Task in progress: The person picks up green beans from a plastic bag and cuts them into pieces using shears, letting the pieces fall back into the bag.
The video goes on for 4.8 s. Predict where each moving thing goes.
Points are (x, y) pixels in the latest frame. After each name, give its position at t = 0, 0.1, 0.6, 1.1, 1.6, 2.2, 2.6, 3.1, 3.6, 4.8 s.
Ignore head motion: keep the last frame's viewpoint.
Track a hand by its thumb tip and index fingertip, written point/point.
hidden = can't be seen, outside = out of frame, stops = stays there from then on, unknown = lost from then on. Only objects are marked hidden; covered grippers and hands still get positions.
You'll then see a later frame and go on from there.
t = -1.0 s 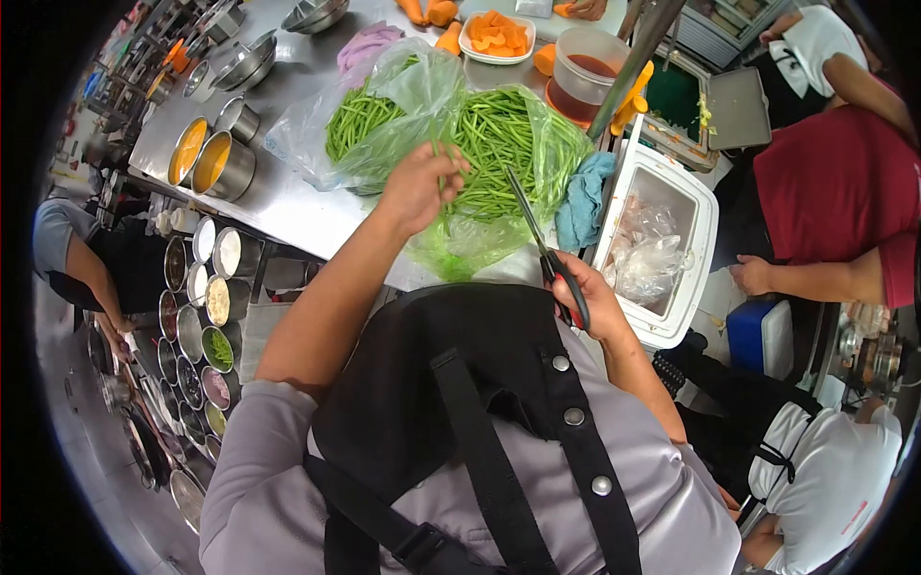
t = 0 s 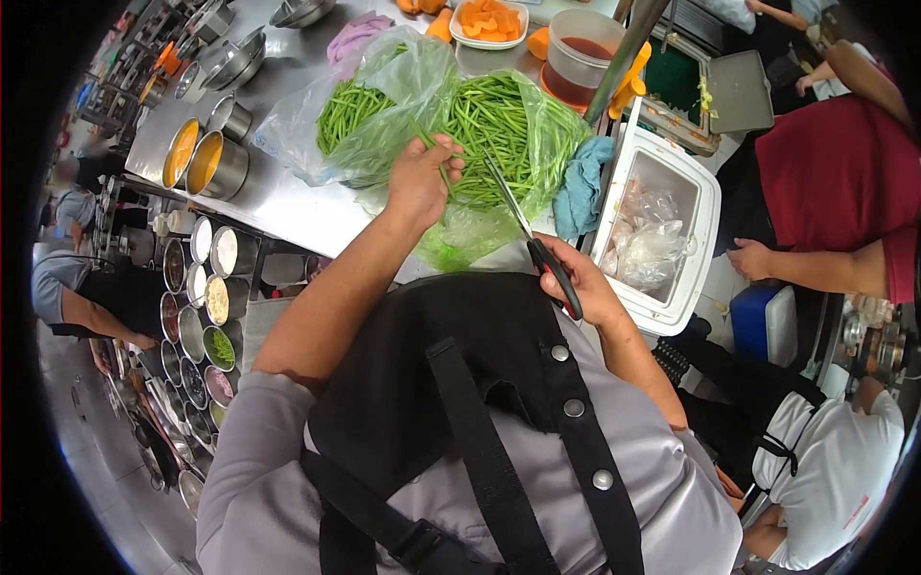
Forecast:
black and red kitchen shears: (531, 239) (528, 234) (550, 243) (547, 233) (544, 232) (541, 232) (546, 245) (552, 223) (544, 222) (548, 250)
small bunch of green beans: (437, 158) (439, 158) (460, 174) (451, 160) (446, 160) (437, 148) (467, 133) hidden hidden hidden
left hand: (448, 142)/(447, 136) (452, 143)/(451, 137) (470, 174)/(459, 170) (472, 147)/(474, 152) (470, 149)/(470, 147) (449, 137)/(446, 130) (467, 132)/(469, 121) (474, 130)/(468, 129) (477, 154)/(473, 149) (326, 84)/(330, 77)
right hand: (535, 276)/(531, 236) (531, 269)/(526, 235) (547, 274)/(546, 243) (567, 276)/(544, 232) (543, 265)/(539, 232) (540, 260)/(535, 234) (549, 270)/(542, 248) (559, 264)/(549, 223) (553, 266)/(544, 217) (545, 282)/(546, 253)

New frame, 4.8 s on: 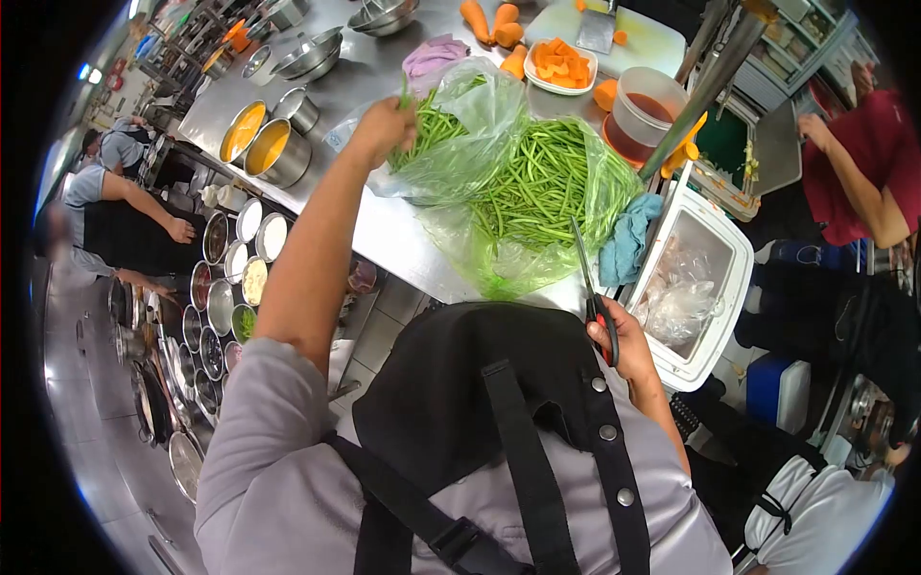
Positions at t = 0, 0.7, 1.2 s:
left hand: (409, 102)/(413, 95) (545, 136)/(552, 104) (448, 135)/(446, 110)

